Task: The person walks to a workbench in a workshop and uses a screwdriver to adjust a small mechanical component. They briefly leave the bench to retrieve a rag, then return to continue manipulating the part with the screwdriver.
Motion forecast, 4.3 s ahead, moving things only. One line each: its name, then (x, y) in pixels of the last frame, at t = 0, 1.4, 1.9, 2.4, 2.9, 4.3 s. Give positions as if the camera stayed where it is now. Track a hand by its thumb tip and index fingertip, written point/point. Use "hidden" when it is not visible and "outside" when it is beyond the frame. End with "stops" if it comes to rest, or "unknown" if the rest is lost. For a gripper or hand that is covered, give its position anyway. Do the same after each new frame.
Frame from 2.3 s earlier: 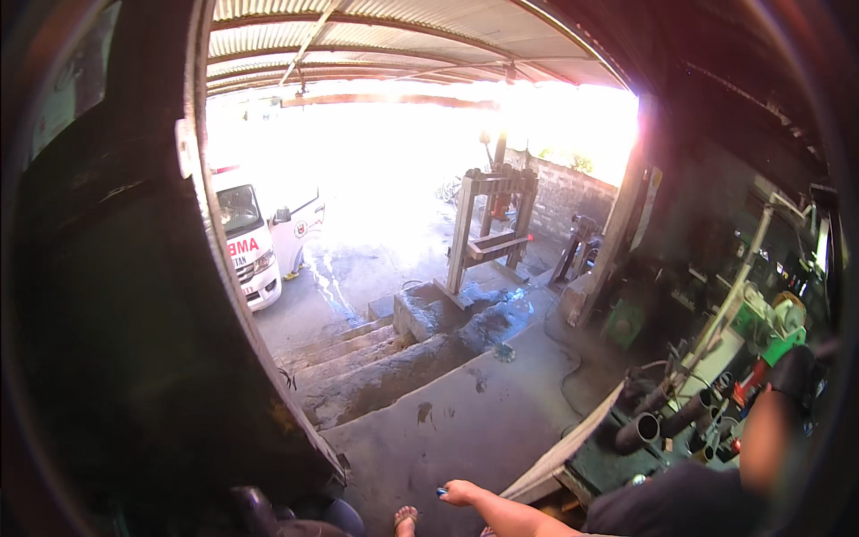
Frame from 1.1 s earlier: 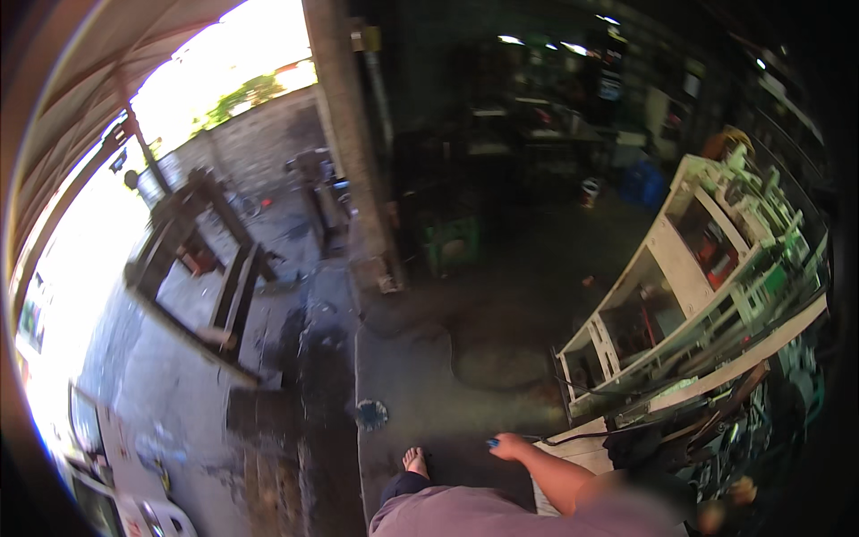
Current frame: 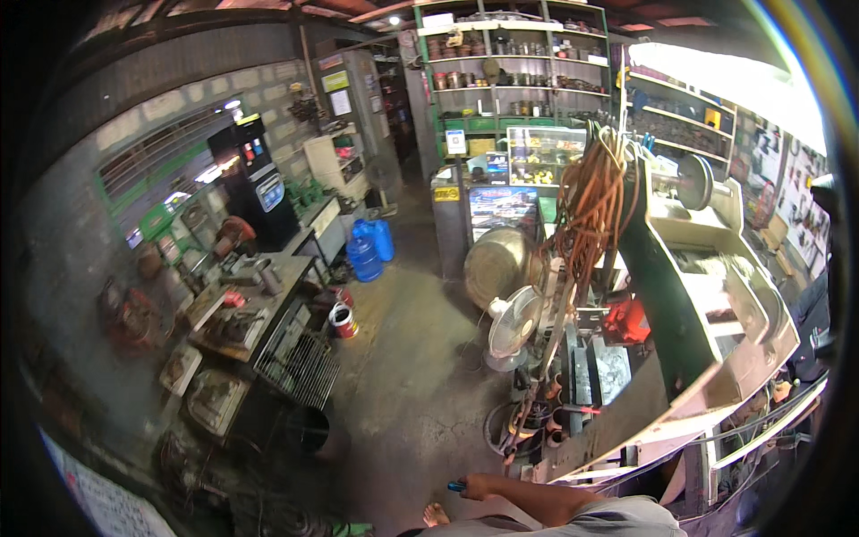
blue-handled screwdriver: (454, 486) (536, 265) (584, 260) (581, 259) (556, 233) (508, 200)
large dirty gray rag: hidden (564, 241) (564, 242) (568, 240) (548, 214) (519, 189)
left hand: outside (368, 283)/(365, 283) (493, 255)/(501, 249) (557, 255)/(560, 255) (556, 217)/(559, 217) (545, 224)/(551, 218)
right hand: (461, 496)/(465, 493) (528, 264)/(532, 267) (575, 252)/(583, 260) (576, 254)/(576, 259) (554, 227)/(558, 232) (514, 191)/(530, 197)

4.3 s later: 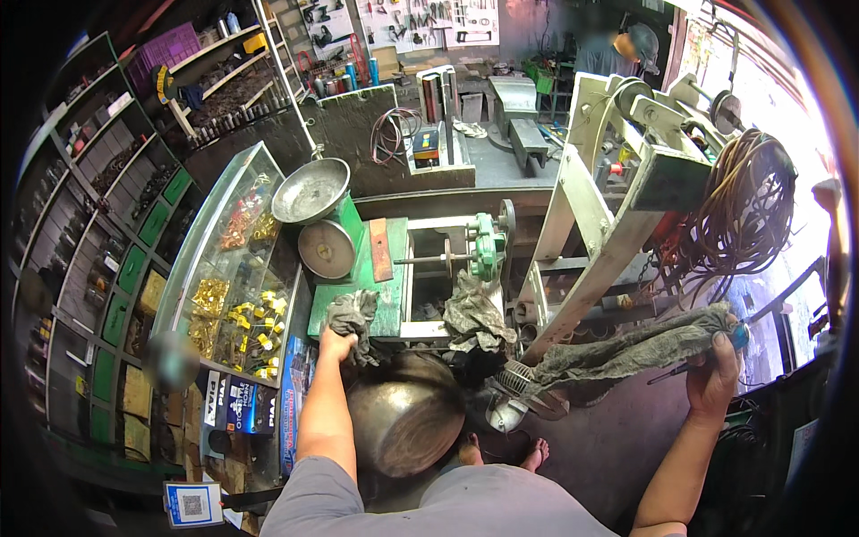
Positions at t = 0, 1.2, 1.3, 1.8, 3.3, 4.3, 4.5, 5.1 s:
blue-handled screwdriver: (709, 354) (674, 392) hidden hidden hidden (700, 141) (683, 130) hidden
large dirty gray rag: (631, 352) (649, 401) (701, 411) (756, 393) (759, 228) (710, 154) (693, 139) (641, 119)
left hand: (352, 337)/(334, 325) (656, 377)/(658, 375) (710, 386)/(703, 380) (761, 385)/(755, 389) (752, 223)/(757, 231) (699, 158)/(694, 156) (684, 143)/(679, 141) (630, 116)/(625, 117)
right hand: (720, 336)/(720, 307) (663, 391)/(669, 367) (703, 402)/(683, 381) (737, 421)/(730, 412) (758, 247)/(751, 249) (714, 159)/(710, 162) (698, 146)/(693, 148) (661, 162)/(658, 165)

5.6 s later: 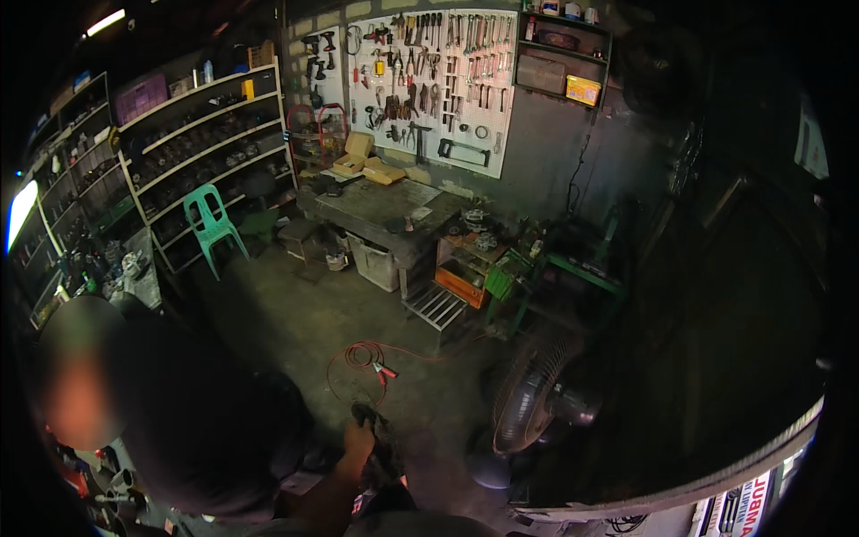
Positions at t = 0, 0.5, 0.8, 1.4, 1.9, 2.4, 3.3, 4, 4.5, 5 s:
blue-handled screwdriver: hidden hidden hidden hidden hidden hidden (500, 260) (310, 242) (239, 237) (172, 237)
large dirty gray rag: (377, 443) (345, 381) (337, 365) (352, 379) (329, 395) (340, 387) (354, 320) (286, 254) (167, 281) (134, 324)
standing fan with wire cage: (533, 395) (533, 395) (533, 395) (551, 383) (552, 378) (568, 388) hidden hidden hidden hidden
left hand: (369, 419)/(365, 420) (338, 361)/(329, 368) (341, 351)/(326, 358) (351, 367)/(340, 367) (328, 382)/(315, 384) (345, 377)/(333, 378) (359, 322)/(352, 333) (261, 270)/(263, 269) (157, 289)/(156, 287) (134, 320)/(128, 333)
right hand: (415, 482)/(413, 477) (449, 467)/(442, 474) (518, 511)/(508, 523) (592, 375)/(587, 392) (593, 364)/(586, 386) (618, 370)/(609, 392) (508, 265)/(514, 251) (312, 222)/(309, 228) (247, 217)/(248, 221) (179, 221)/(179, 223)

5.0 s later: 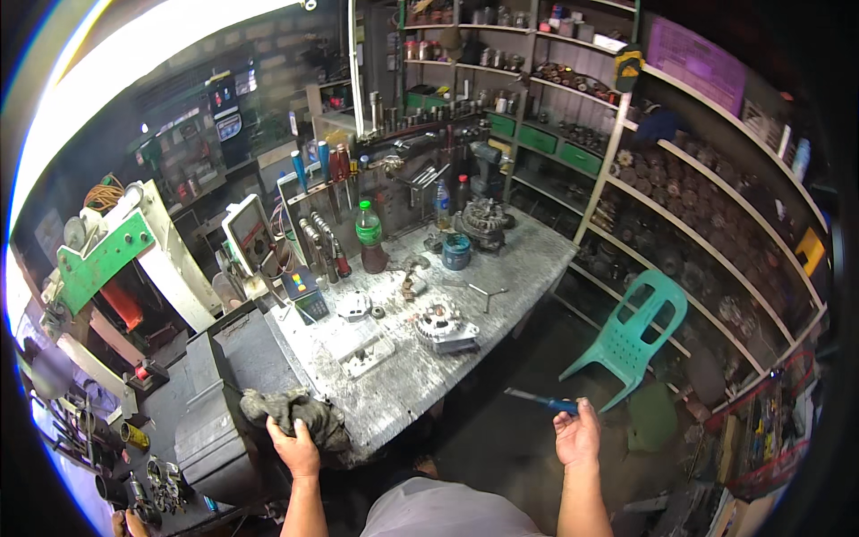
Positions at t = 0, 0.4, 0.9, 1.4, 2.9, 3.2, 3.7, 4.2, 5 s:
blue-handled screwdriver: (545, 400) (536, 315) (481, 267) (490, 299) (474, 308) (461, 310) (491, 298) (508, 291) (495, 304)
left hand: (298, 420)/(275, 410) (318, 426)/(291, 417) (362, 366)/(361, 365) (355, 361)/(354, 363) (354, 377)/(348, 378) (357, 377)/(349, 383) (348, 377)/(336, 388) (339, 383)/(331, 388) (395, 350)/(387, 348)
right hand: (585, 400)/(581, 400) (554, 317)/(544, 317) (505, 260)/(499, 263) (517, 295)/(512, 295) (493, 304)/(491, 298) (481, 306)/(477, 299) (505, 296)/(501, 290) (526, 289)/(523, 285) (512, 305)/(506, 294)

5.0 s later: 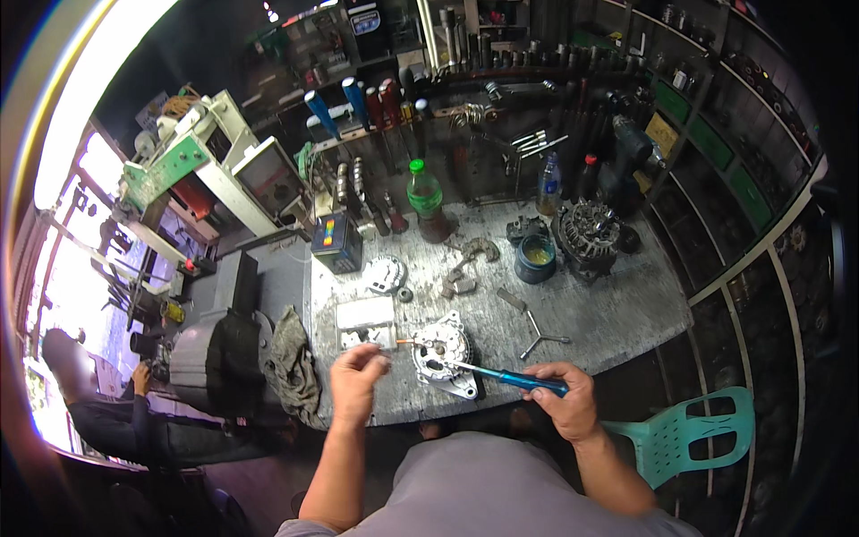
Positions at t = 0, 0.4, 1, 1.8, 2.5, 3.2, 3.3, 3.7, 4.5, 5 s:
blue-handled screwdriver: (513, 379) (508, 390) (508, 400) (512, 393) (509, 387) stops
left hand: (382, 358)/(378, 349) (434, 386)/(437, 380) (454, 384)/(458, 376) (453, 374)/(450, 331) (456, 374)/(447, 331) (457, 374)/(448, 330) (458, 374)/(447, 330) (460, 373)/(450, 329) (462, 371)/(451, 329) (466, 371)/(456, 327)
right hand: (533, 391)/(537, 374) (533, 395)/(535, 380) (528, 412)/(523, 398) (519, 404)/(520, 389) (519, 398)/(518, 382) (518, 398)/(517, 381) (519, 398)/(520, 381) (519, 393)/(519, 380) (517, 401)/(523, 388) (519, 398)/(525, 388)

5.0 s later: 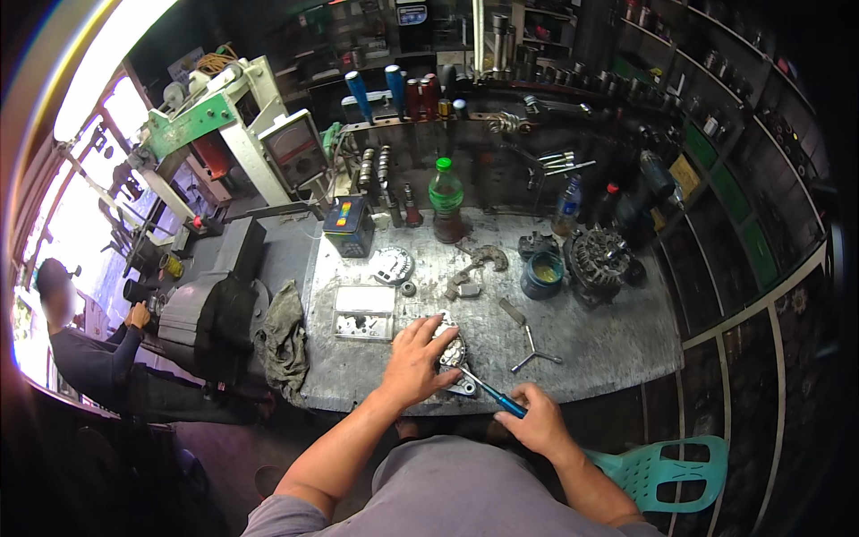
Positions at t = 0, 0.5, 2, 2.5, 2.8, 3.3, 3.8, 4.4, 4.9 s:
blue-handled screwdriver: (497, 395) (498, 388) (517, 413) (504, 401) (497, 402) (493, 396) (500, 392) stops
left hand: (456, 373)/(455, 329) (463, 371)/(460, 327) (468, 382)/(469, 336) (458, 382)/(447, 321) (449, 375)/(455, 339) (451, 379)/(460, 364) stops
right hand: (504, 410)/(512, 401) (517, 407)/(519, 399) (527, 426)/(529, 415) (513, 414)/(518, 408) (506, 414)/(510, 405) (501, 410)/(508, 399) (509, 403)/(517, 395) (508, 403)/(518, 397) (513, 405)/(525, 391)

